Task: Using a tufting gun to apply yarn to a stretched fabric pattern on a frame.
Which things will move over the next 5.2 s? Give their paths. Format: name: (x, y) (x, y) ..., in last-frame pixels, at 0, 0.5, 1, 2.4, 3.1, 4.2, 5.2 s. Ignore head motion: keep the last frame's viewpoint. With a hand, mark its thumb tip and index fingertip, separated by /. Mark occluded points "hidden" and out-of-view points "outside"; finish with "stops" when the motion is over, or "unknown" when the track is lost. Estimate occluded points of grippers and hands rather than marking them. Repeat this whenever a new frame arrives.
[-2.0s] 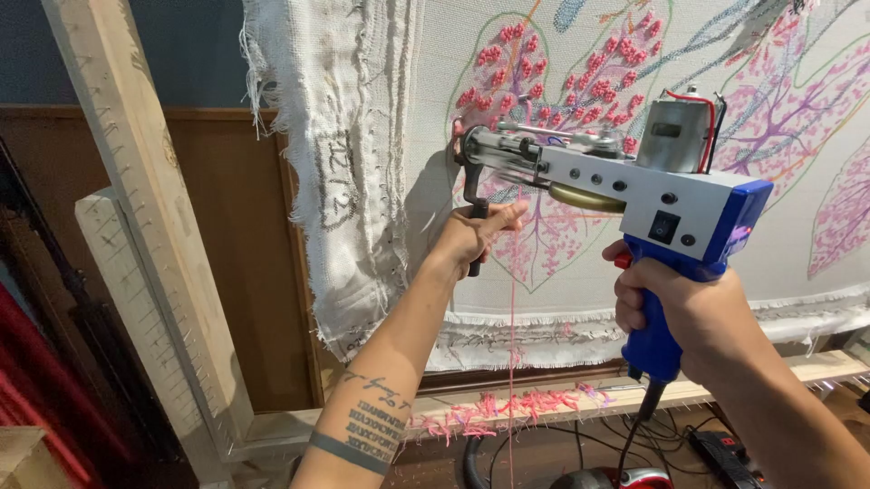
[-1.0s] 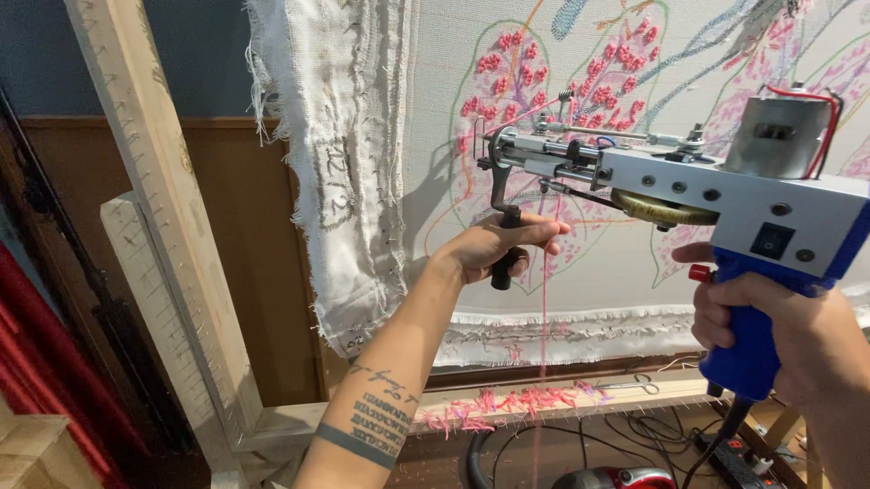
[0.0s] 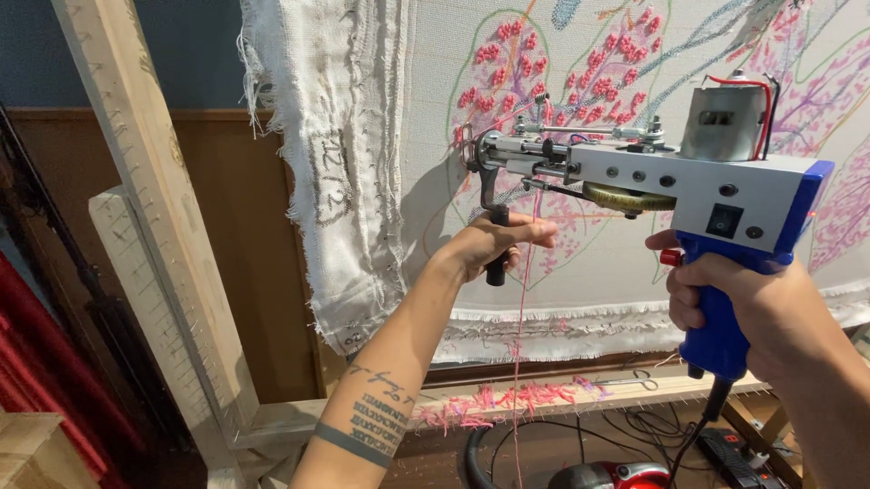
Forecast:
blue and silver tufting gun: (682, 186) (643, 178) (636, 171) (722, 269) (726, 263) (749, 265) (747, 265)
left hand: (548, 229)/(550, 233) (538, 206)/(538, 211) (532, 196)/(531, 202) (572, 225)/(572, 224) (497, 134)/(499, 130) (486, 170)/(472, 157) (468, 148)/(471, 145)
right hand: (682, 281)/(660, 250) (639, 258)/(628, 240) (639, 251)/(629, 229) (713, 347)/(684, 301) (717, 345)/(686, 301) (735, 344)/(700, 302) (736, 345)/(699, 304)

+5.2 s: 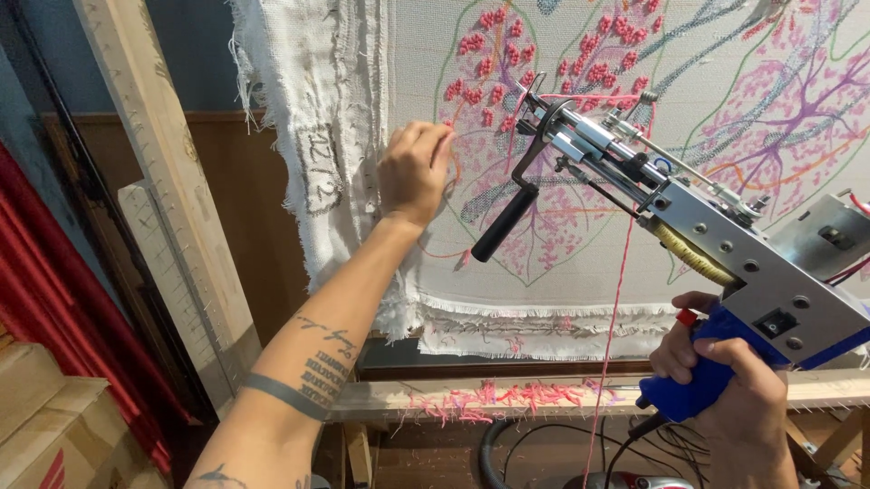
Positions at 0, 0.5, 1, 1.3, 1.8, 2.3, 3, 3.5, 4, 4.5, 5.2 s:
blue and silver tufting gun: (727, 258) (725, 258) (728, 258) (724, 259) (723, 261) (723, 260) (736, 263) (722, 272) (662, 299) (655, 297) (644, 291)
left hand: (448, 138)/(451, 135) (439, 146)/(443, 141) (466, 150)/(445, 137) (453, 117)/(452, 121) (474, 158)/(449, 150) (491, 187)/(464, 170) (479, 266)/(449, 246) (504, 279)/(496, 274) (512, 309)/(522, 268) (514, 320)/(512, 320) (509, 304)/(515, 303)
right hand: (706, 345)/(675, 300) (706, 345)/(674, 300) (708, 347)/(676, 301) (708, 349)/(674, 302) (703, 349)/(673, 303) (704, 349)/(673, 302) (719, 350)/(685, 303) (718, 353)/(678, 310) (686, 374)/(662, 322) (673, 374)/(651, 331) (662, 363)/(616, 328)

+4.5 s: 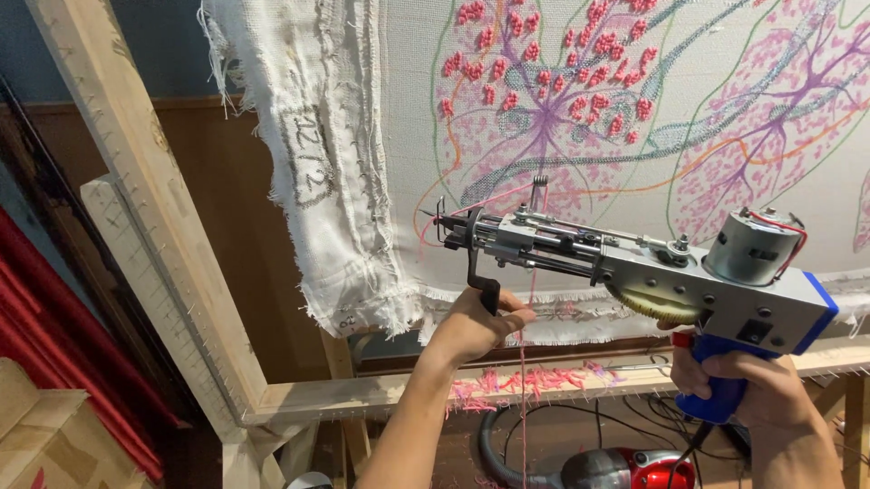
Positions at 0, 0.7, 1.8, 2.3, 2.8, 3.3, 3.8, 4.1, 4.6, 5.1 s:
blue and silver tufting gun: (691, 289) (680, 283) (684, 275) (706, 270) (725, 221) (707, 211) (637, 192) stops
left hand: (533, 318)/(530, 318) (530, 302)/(535, 300) (533, 296)/(531, 292) (510, 268)/(522, 282) (512, 230)/(523, 250) (505, 227)/(521, 235) (487, 201)/(502, 215) (486, 191)/(498, 215) (467, 187)/(463, 216) (469, 188)/(467, 216)
right hand: (715, 371)/(687, 326) (702, 360)/(646, 323) (710, 362)/(662, 330) (730, 375)/(695, 329) (742, 342)/(707, 285) (723, 327)/(693, 277) (623, 275)/(608, 244) (620, 271)/(610, 240) (604, 278)/(582, 249) (606, 280)/(582, 253)

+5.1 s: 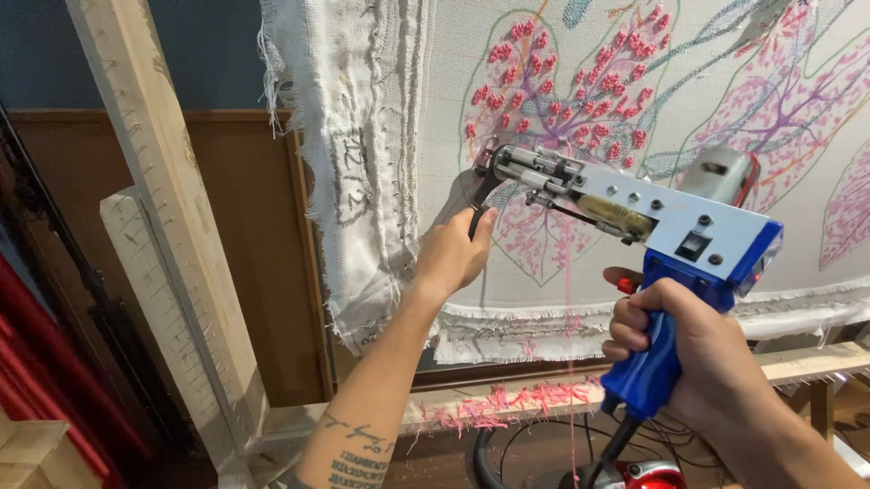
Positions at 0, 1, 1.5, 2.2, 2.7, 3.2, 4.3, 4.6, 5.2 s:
blue and silver tufting gun: (655, 220) (624, 226) (646, 193) (663, 195) (647, 197) (643, 198) (652, 155) (651, 168) (677, 184)
left hand: (490, 213)/(481, 239) (486, 231)/(484, 231) (490, 209)/(489, 234) (488, 201)/(477, 218) (487, 205)/(483, 232) (499, 214)/(504, 229) (507, 205)/(517, 227) (502, 208)/(506, 236) (500, 204)/(487, 219)
right hand: (641, 301)/(610, 276) (707, 294)/(701, 267) (652, 290)/(621, 249) (648, 275)/(621, 250) (647, 271)/(632, 257) (718, 252)/(723, 237) (721, 236)/(711, 195) (672, 272)/(650, 244) (669, 263)/(643, 237)

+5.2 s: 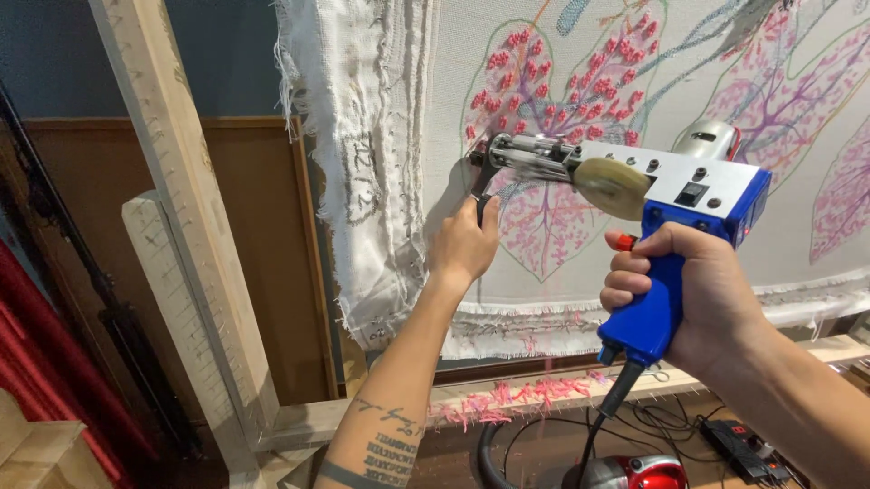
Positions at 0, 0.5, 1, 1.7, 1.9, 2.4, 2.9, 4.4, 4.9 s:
blue and silver tufting gun: (652, 179) (634, 175) (622, 200) (634, 180) (636, 186) (740, 224) (758, 253) (757, 252) (765, 254)
left hand: (493, 204)/(482, 219) (489, 202)/(485, 219) (490, 212)/(488, 212) (489, 209)/(485, 219) (492, 207)/(497, 228) (585, 241)/(590, 245) (605, 238)/(598, 239) (485, 142)/(488, 144) (521, 190)/(498, 142)
right hand: (645, 249)/(623, 228) (648, 266)/(624, 246) (667, 275)/(658, 225) (634, 278)/(613, 253) (641, 282)/(608, 246) (754, 319)/(699, 266) (764, 344)/(713, 285) (763, 334)/(714, 289) (770, 337)/(720, 294)

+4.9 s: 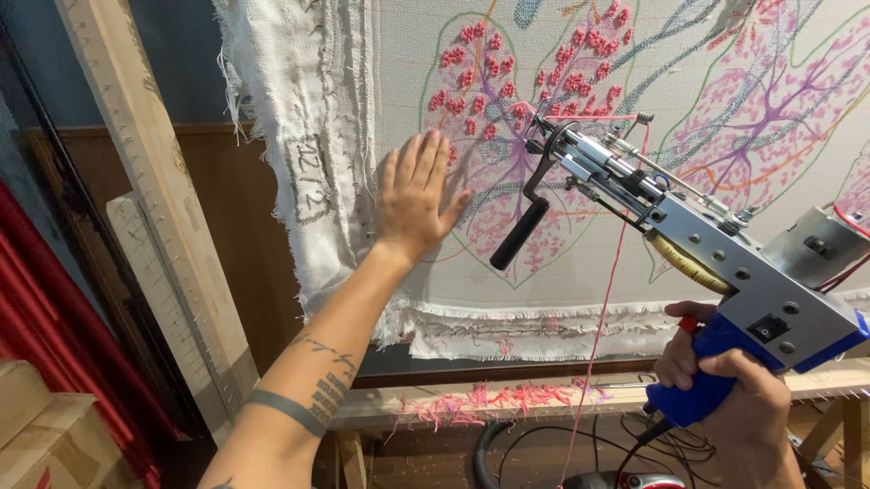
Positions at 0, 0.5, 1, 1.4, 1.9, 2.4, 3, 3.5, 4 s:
blue and silver tufting gun: (720, 266) (733, 270) (721, 271) (682, 292) (648, 306) (626, 290) (629, 292) (633, 293) (635, 296)
left hand: (469, 189)/(447, 140) (460, 225)/(445, 166) (466, 217)/(433, 152) (528, 291)/(542, 268) (507, 333)/(509, 330) (498, 309)/(503, 315) (503, 301)/(505, 302) stops
right hand: (712, 363)/(670, 309) (722, 367)/(681, 310) (722, 373)/(672, 317) (700, 377)/(650, 327) (670, 378)/(623, 337) (647, 359)/(610, 322) (649, 361)/(619, 310) (649, 363)/(622, 310) (653, 367)/(616, 328)

